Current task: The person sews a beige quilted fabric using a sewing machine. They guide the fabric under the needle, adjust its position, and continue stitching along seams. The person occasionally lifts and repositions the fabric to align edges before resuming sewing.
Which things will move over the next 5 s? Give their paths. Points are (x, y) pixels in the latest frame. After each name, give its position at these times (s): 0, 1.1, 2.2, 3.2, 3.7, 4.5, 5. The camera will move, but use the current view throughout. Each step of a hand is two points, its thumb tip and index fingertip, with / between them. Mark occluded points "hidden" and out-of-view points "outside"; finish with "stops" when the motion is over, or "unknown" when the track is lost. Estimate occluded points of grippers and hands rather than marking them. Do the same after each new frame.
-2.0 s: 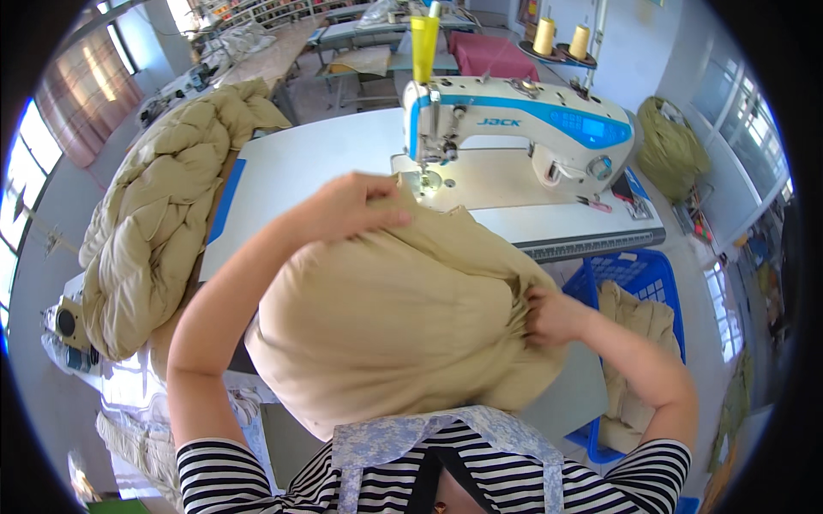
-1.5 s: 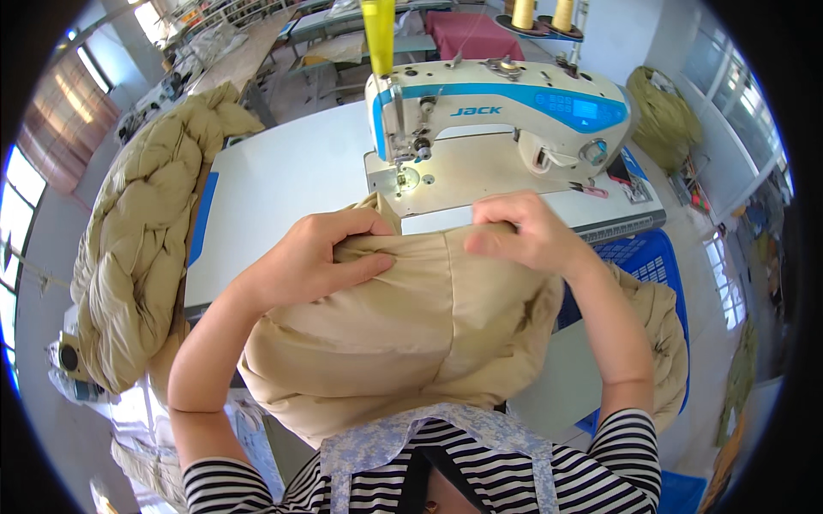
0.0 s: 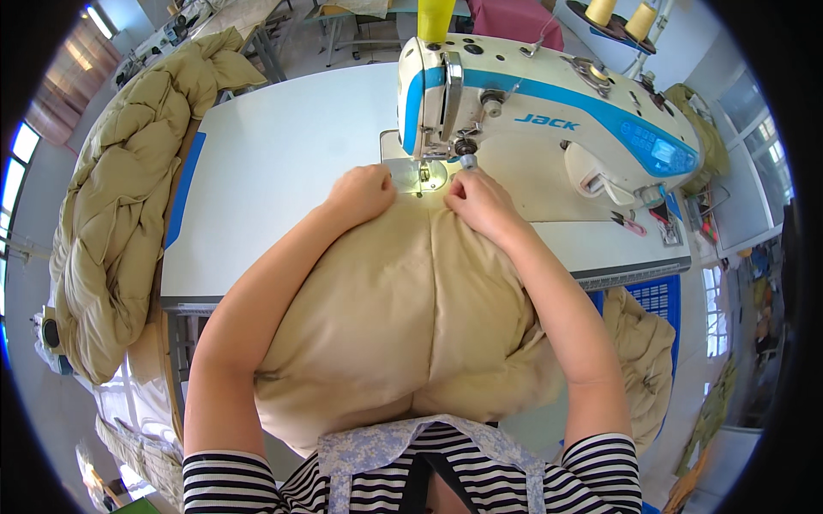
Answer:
beige quilted jacket: (405, 315) (411, 303) (413, 303) (370, 329) (402, 385) (399, 453) (362, 385)
left hand: (396, 190)/(384, 192) (415, 189)/(400, 188) (415, 175)/(410, 163) (408, 178)/(394, 198) (436, 318)/(431, 303) (216, 392)/(216, 374) (325, 305)/(347, 274)
right hand: (445, 198)/(456, 197) (440, 187)/(449, 181) (436, 170)/(443, 154) (447, 358)/(451, 311) (498, 441)/(502, 423) (546, 482)/(559, 450) (459, 344)/(468, 329)

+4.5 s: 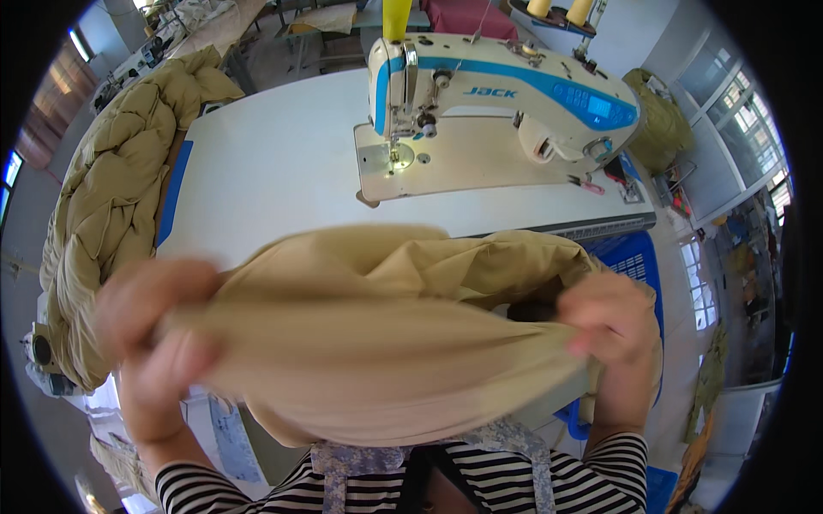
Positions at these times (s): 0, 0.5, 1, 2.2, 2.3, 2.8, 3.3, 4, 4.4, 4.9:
beige quilted jacket: (399, 334) (357, 315) (364, 285) (461, 316) (466, 324) (422, 359) (406, 317) (390, 299) (423, 290) (413, 283)
left hand: (227, 298)/(225, 295) (324, 224)/(341, 199) (362, 160)/(351, 163) (373, 318)/(379, 249) (385, 313)/(391, 263) outside/(111, 482) (420, 387)/(425, 366) (348, 263)/(329, 243) (450, 246)/(426, 227) (431, 221)/(424, 216)
right hand: (549, 370)/(552, 340) (439, 265)/(444, 250) (333, 379)/(309, 367) (651, 215)/(639, 184) (643, 206)/(627, 176) outside (562, 43)/(540, 44) (452, 165)/(451, 158) (481, 145)/(480, 142) (462, 200)/(461, 180)

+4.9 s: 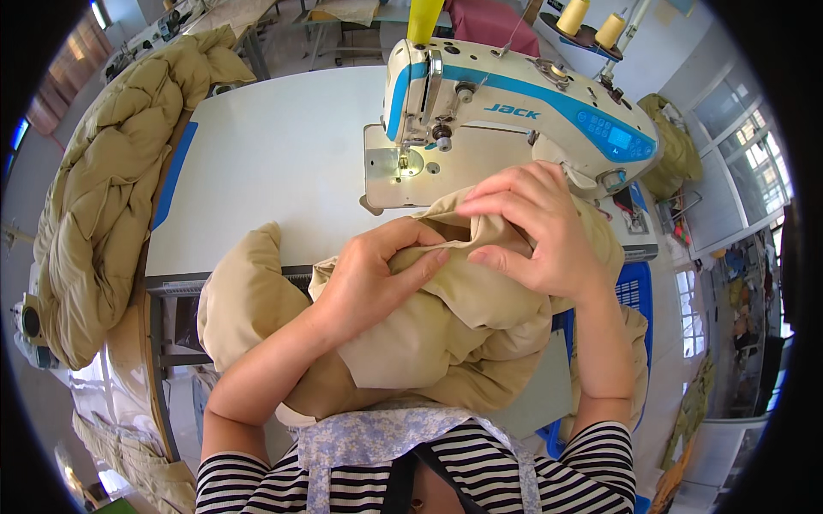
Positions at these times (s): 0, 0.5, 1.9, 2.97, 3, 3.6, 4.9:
beige quilted jacket: (418, 321) (410, 296) (417, 288) (419, 288) (419, 288) (423, 281) (411, 274)
left hand: (444, 257)/(436, 249) (402, 193)/(396, 195) (397, 175)/(384, 184) (397, 175)/(383, 184) (397, 174)/(383, 184) (371, 227)/(370, 240) (361, 188)/(356, 178)
right hand: (480, 240)/(482, 218) (431, 176)/(442, 175) (430, 164)/(427, 156) (423, 164)/(426, 147) (423, 163)/(426, 147) (512, 163)/(510, 178) (462, 223)/(477, 214)

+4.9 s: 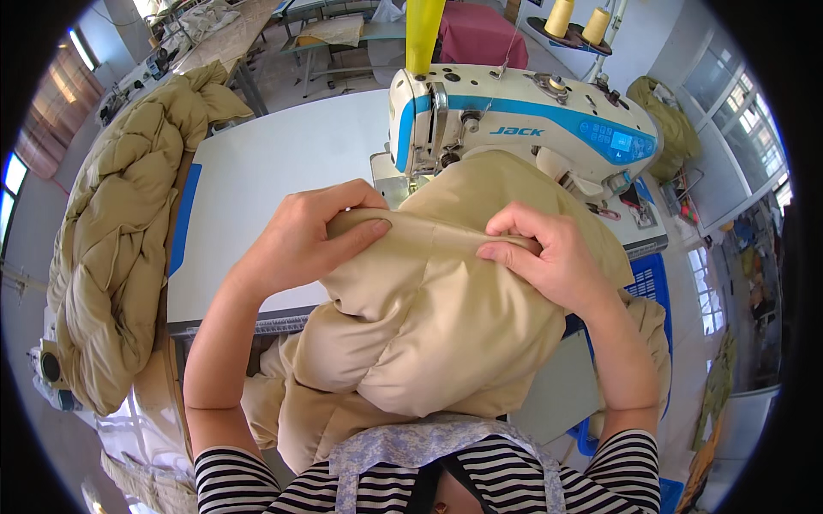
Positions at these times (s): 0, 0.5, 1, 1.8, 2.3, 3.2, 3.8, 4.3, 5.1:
beige quilted jacket: (437, 308) (426, 321) (429, 314) (438, 304) (436, 301) (435, 301) (424, 320) (452, 367) (408, 377)
left hand: (380, 229)/(373, 218) (423, 249)/(417, 233) (421, 229)/(414, 227) (411, 205)/(391, 211) (402, 201)/(390, 201) (408, 198)/(392, 200) (396, 165)/(428, 234) (501, 190)/(510, 247) (257, 386)/(292, 383)
right hand: (482, 253)/(496, 242) (468, 258)/(484, 240) (463, 234)/(476, 225) (429, 203)/(441, 197) (423, 196)/(446, 191) (432, 197)/(439, 185) (511, 271)/(514, 263) (547, 405)/(545, 377) (686, 275)/(665, 240)

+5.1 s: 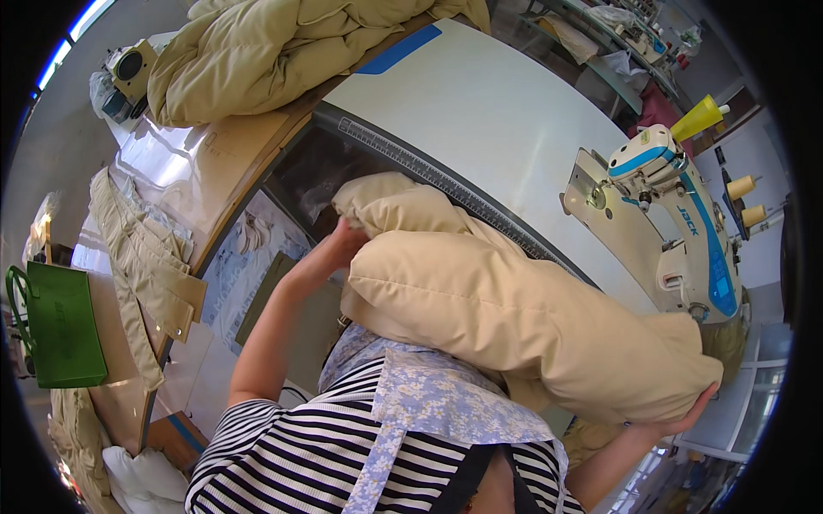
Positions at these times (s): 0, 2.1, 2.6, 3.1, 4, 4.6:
beige quilted jacket: (514, 308) (575, 133) (530, 93) (598, 242) (518, 258) (506, 242)

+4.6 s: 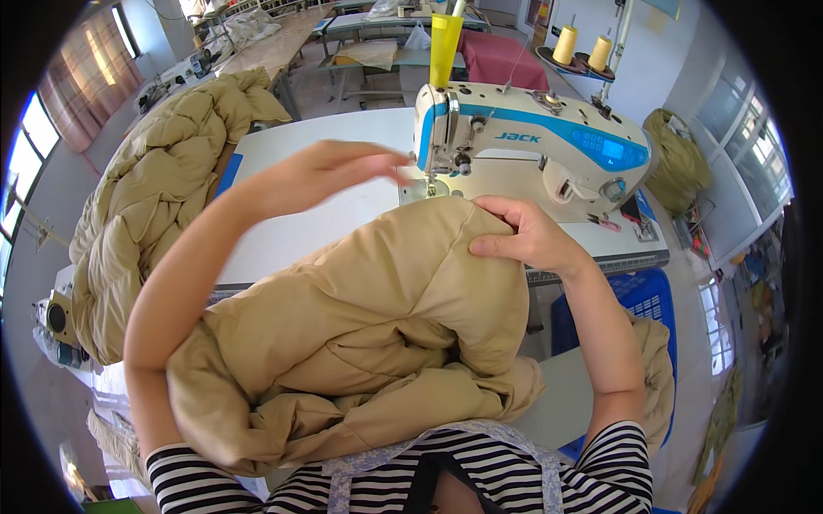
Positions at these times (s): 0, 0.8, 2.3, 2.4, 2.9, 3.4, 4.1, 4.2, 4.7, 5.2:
beige quilted jacket: (366, 334) (399, 332) (401, 305) stops
left hand: (386, 176)/(394, 187) (436, 225)/(432, 227) (438, 200)/(437, 194) (437, 200)/(436, 196) (431, 207)/(424, 208) (427, 213)/(424, 206) (427, 213)/(418, 214) (424, 212)/(412, 215) (421, 204)/(409, 206) (423, 199)/(411, 198)
right hand: (489, 241)/(487, 214) (505, 215)/(501, 215) (468, 227)/(476, 225) (467, 225)/(474, 223) (451, 212)/(461, 212) (444, 213)/(455, 211) (447, 217)/(456, 213) (443, 211)/(454, 209) (440, 193)/(448, 190) (438, 191)/(444, 187)

